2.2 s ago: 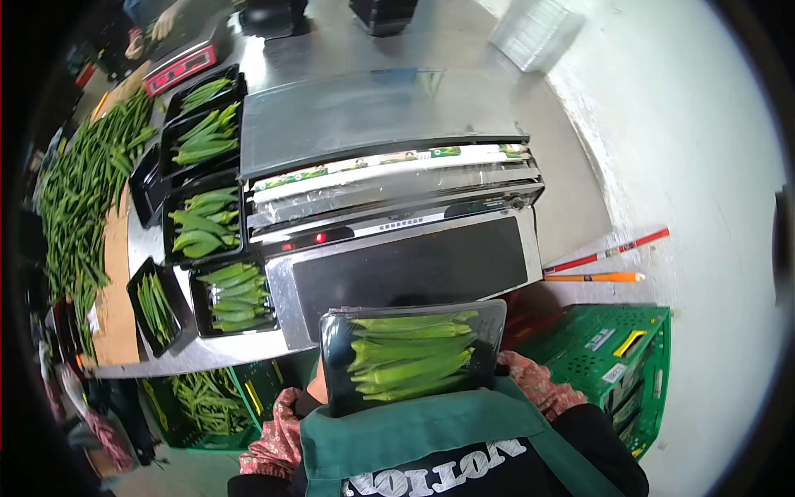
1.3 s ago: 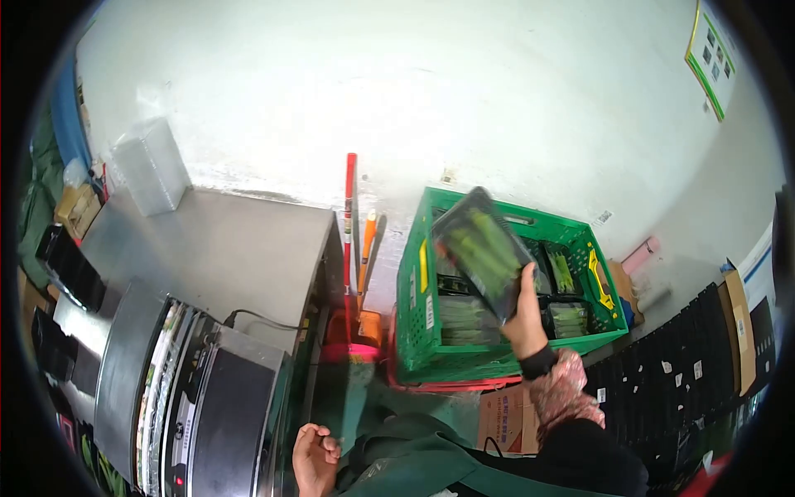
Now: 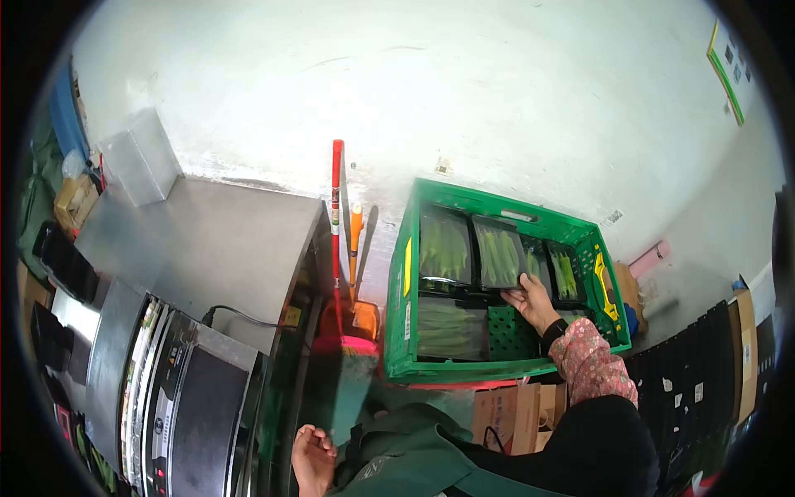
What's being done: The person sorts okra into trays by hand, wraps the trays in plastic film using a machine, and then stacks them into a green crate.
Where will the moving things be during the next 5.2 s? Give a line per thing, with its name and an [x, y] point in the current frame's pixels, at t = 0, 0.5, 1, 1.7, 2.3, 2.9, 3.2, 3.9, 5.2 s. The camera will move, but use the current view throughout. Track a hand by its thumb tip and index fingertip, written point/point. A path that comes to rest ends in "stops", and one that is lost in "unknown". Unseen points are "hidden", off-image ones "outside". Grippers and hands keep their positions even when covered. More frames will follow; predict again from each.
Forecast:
black tray of okra: outside outside outside hidden [100, 374] [97, 381] [97, 381] [97, 381] [180, 446]
clear plastic wrapping film: [143, 391] [143, 391] [143, 391] [143, 391] [143, 391] [142, 404] [145, 405] [127, 364] [175, 412]

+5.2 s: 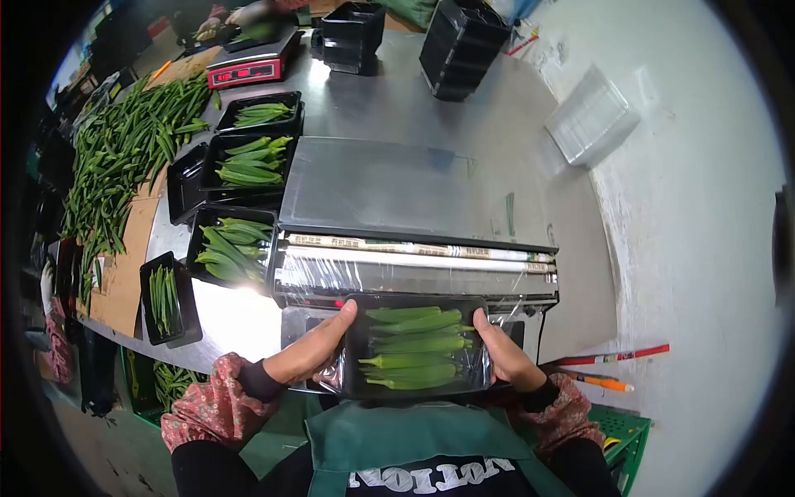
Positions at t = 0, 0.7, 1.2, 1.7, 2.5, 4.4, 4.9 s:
black tray of okra: [416, 348] [417, 390] [407, 413] [410, 424] outside hidden hidden
black tray of okra: [232, 247] [232, 247] [232, 247] [232, 247] hidden [237, 246] [206, 257]
clear plastic wrapping film: [416, 292] [425, 250] stops
left hand: [351, 307]/[377, 323] [303, 369]/[301, 387] [347, 403]/[353, 398] [374, 403]/[386, 404] outside/[599, 483] [191, 254]/[192, 246] [159, 272]/[152, 262]
right hand: [477, 314]/[453, 349] [530, 364]/[532, 374] [486, 415]/[469, 415] [505, 426]/[470, 406] outside [644, 420]/[645, 414] [600, 347]/[597, 336]

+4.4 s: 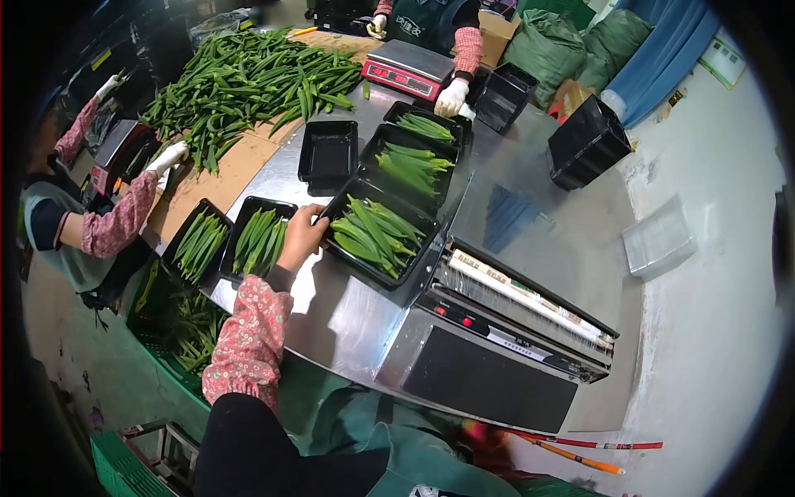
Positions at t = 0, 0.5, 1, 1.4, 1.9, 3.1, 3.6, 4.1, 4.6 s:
black tray of okra: [375, 234] [364, 229] [494, 241] [559, 257] [561, 262] [561, 258] [557, 261] [574, 289] [510, 384]
clear plastic wrapping film: [528, 302] [528, 302] [528, 302] [528, 302] [528, 302] [551, 246] [526, 273] [539, 298] [520, 334]
left hand: [323, 217]/[324, 209] [298, 217]/[294, 203] [418, 203]/[412, 191] [529, 250]/[535, 230] [535, 258]/[536, 228] [552, 156]/[551, 164] [562, 203]/[529, 215] [558, 226]/[541, 260] [500, 332]/[482, 369]
right hand: [635, 491]/[635, 489] [626, 418]/[624, 411] [611, 311]/[596, 308] [591, 269]/[589, 260] [594, 276]/[596, 269] [637, 247]/[626, 247] [596, 241]/[576, 254] [623, 280]/[590, 289] [561, 368]/[536, 398]

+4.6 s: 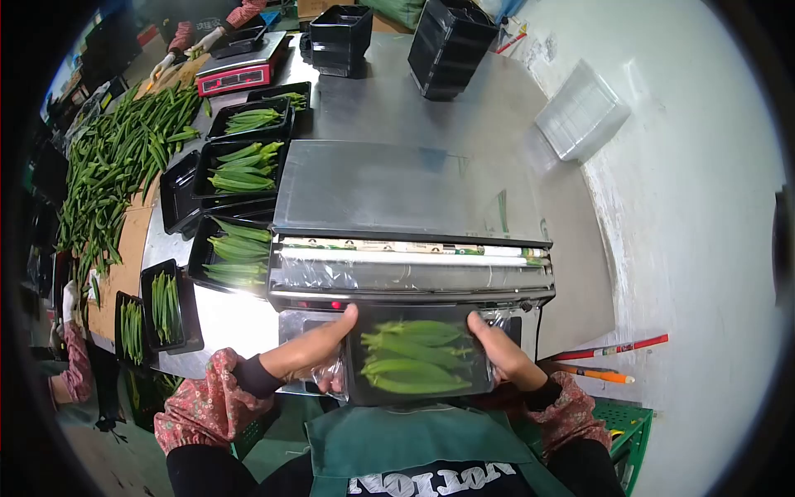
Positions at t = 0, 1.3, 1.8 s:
black tray of okra: [416, 355] [395, 410] [395, 428]
clear plastic wrapping film: [412, 292] [410, 261] [410, 261]
left hand: [354, 315]/[369, 353] [340, 406]/[351, 405] [359, 397]/[369, 402]
right hand: [475, 317]/[461, 356] [434, 416]/[423, 409] [473, 405]/[453, 389]

